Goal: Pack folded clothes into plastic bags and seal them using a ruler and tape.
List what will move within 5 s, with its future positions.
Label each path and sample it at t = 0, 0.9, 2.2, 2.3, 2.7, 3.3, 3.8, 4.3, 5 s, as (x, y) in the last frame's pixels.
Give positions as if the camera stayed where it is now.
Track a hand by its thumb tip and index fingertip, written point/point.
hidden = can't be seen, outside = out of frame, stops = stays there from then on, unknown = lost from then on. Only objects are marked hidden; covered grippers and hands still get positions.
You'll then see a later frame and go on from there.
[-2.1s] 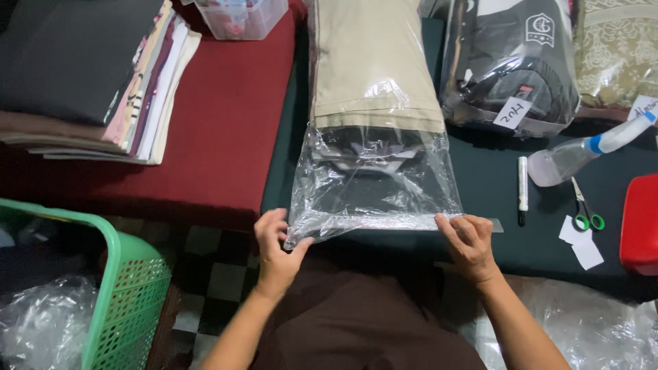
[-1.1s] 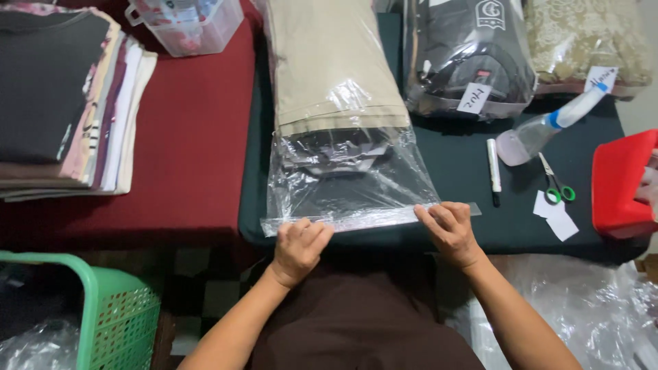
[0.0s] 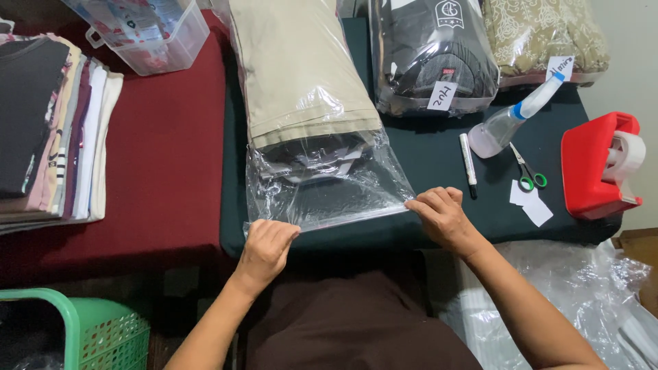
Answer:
clear plastic ruler: (347, 217) (349, 213) (332, 216) (335, 215) (345, 216) (346, 212) (343, 206) stops
left hand: (293, 235)/(296, 229) (288, 226)/(292, 217) (267, 232)/(261, 220) (295, 241)/(289, 223) (307, 233)/(309, 215) (294, 230)/(305, 215) (292, 219)/(296, 212) (287, 215)/(294, 204) (287, 224)/(284, 209)
right hand: (423, 211)/(408, 203) (407, 217)/(398, 201) (407, 214)/(394, 200) (406, 213)/(394, 200) (407, 215)/(395, 202) (408, 208)/(395, 200) (415, 201)/(397, 190) (403, 206)/(391, 190) (401, 205)/(389, 190)

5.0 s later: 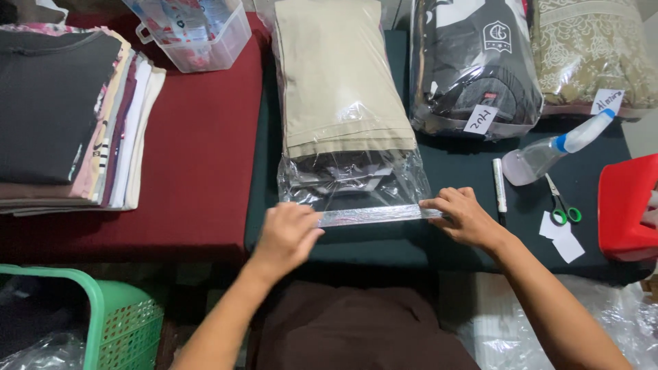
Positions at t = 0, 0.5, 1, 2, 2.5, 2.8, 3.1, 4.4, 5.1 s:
clear plastic ruler: (370, 215) (372, 215) (375, 206) (364, 206) (371, 203) (370, 203) (371, 198) (362, 192) (370, 193)
left hand: (319, 229)/(317, 215) (326, 224)/(332, 212) (326, 215)/(328, 210) (292, 212)/(294, 205) (339, 216)/(342, 194) (330, 213)/(336, 197) (326, 209)/(333, 198) (286, 199)/(285, 190) (324, 203)/(330, 186)
right hand: (432, 223)/(421, 206) (433, 223)/(422, 208) (438, 212)/(429, 204) (432, 214)/(423, 199) (429, 214)/(421, 198) (429, 212)/(423, 200) (430, 207)/(425, 199) (428, 204)/(420, 189) (427, 203)/(420, 189)

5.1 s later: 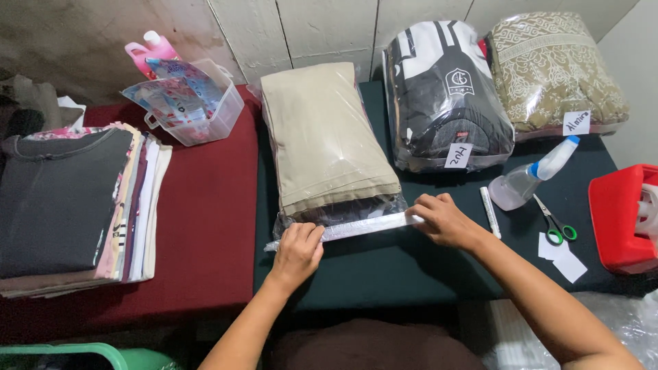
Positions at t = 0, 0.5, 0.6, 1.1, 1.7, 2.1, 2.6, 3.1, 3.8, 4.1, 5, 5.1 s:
clear plastic bag of folded clothes with beige top: (328, 148) (328, 148) (328, 149) (326, 146) (326, 141) (329, 139) (333, 136) (329, 133) stops
clear plastic ruler: (360, 227) (358, 227) (357, 227) (354, 224) (356, 214) (361, 212) stops
left hand: (319, 244)/(321, 228) (316, 244)/(321, 228) (314, 245)/(321, 230) (311, 237)/(315, 231) (314, 224)/(306, 221) (333, 223)/(331, 175) (338, 220)/(334, 171) (334, 218)/(330, 171) (329, 219)/(323, 171) stops
right hand: (417, 228)/(408, 216) (416, 228)/(407, 219) (415, 228)/(406, 219) (415, 222)/(410, 217) (410, 207)/(410, 207) (409, 203)/(412, 206) (411, 205)/(412, 201) (517, 202)/(521, 193) outside outside outside outside

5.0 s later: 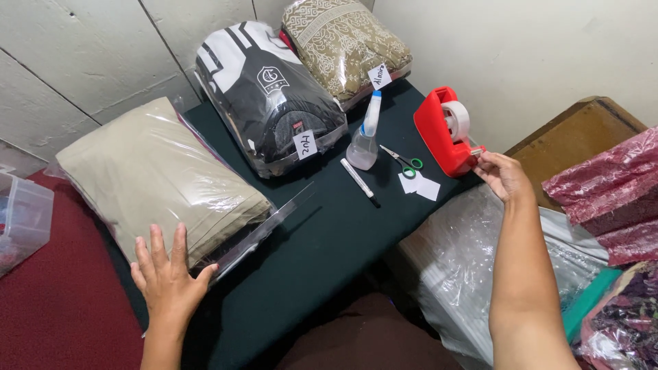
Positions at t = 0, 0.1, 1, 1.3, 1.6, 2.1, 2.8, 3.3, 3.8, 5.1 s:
piece of clear tape: (478, 154) (478, 155) (485, 172) (398, 190) (269, 230) (250, 237) (242, 236) (239, 236) (247, 235) hidden
left hand: (216, 270)/(182, 227) (216, 270)/(182, 227) (220, 265)/(186, 224) (225, 263)/(189, 220) (226, 263)/(190, 220) (226, 260)/(190, 219) stops
right hand: (486, 154)/(485, 155) (487, 154)/(484, 155) (491, 163)/(490, 161) (400, 197)/(398, 191) (274, 245)/(268, 223) (245, 241)/(253, 235) (240, 239)/(251, 235) (238, 239)/(252, 237) (246, 242)/(268, 239) (230, 238)/(211, 204)

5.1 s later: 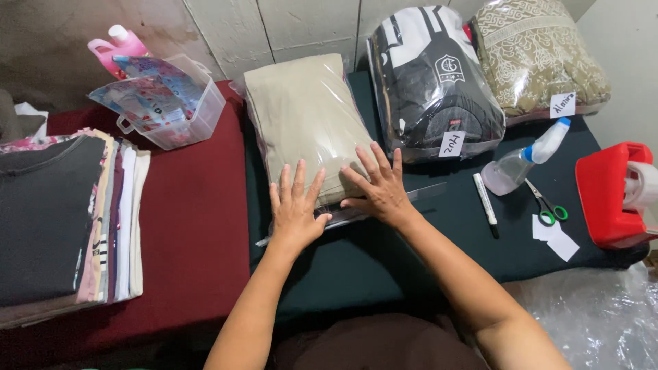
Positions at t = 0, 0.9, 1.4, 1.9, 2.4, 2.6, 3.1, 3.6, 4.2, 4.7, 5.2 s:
piece of clear tape: hidden hidden hidden hidden hidden hidden hidden (634, 230) (641, 232) (636, 261) (400, 204)
left hand: (330, 217)/(324, 169) (329, 217)/(324, 169) (330, 217)/(323, 169) (327, 216)/(320, 168) (318, 221)/(306, 168) (318, 219)/(307, 167) (317, 219)/(307, 168) (319, 219)/(309, 168) (320, 220)/(311, 168) stops
right hand: (343, 203)/(345, 166) (356, 207)/(365, 165) (341, 203)/(346, 165) (399, 208)/(414, 178) (657, 214)/(651, 218) (643, 208)/(635, 218) (641, 205)/(635, 210) (646, 233)/(642, 227) (645, 238)/(638, 233) (623, 257)/(619, 261) (397, 217)/(405, 193)

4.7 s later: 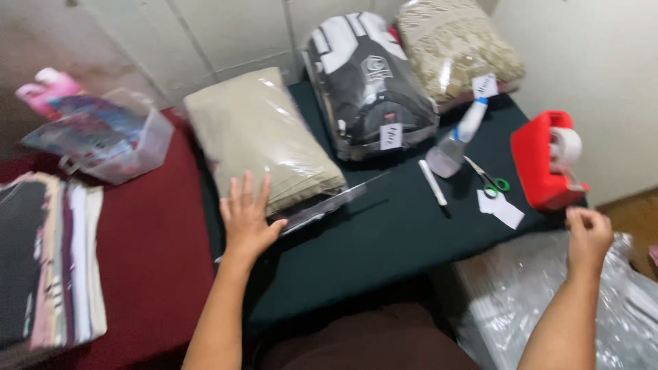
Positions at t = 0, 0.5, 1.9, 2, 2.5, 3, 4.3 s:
piece of clear tape: (573, 214) (356, 198) (339, 191) (337, 191) (340, 195) hidden hidden
right hand: (562, 212)/(560, 217) (354, 210)/(358, 187) (332, 191)/(346, 195) (331, 191)/(345, 196) (338, 200)/(356, 199) (335, 198)/(348, 162) (328, 200)/(329, 167)

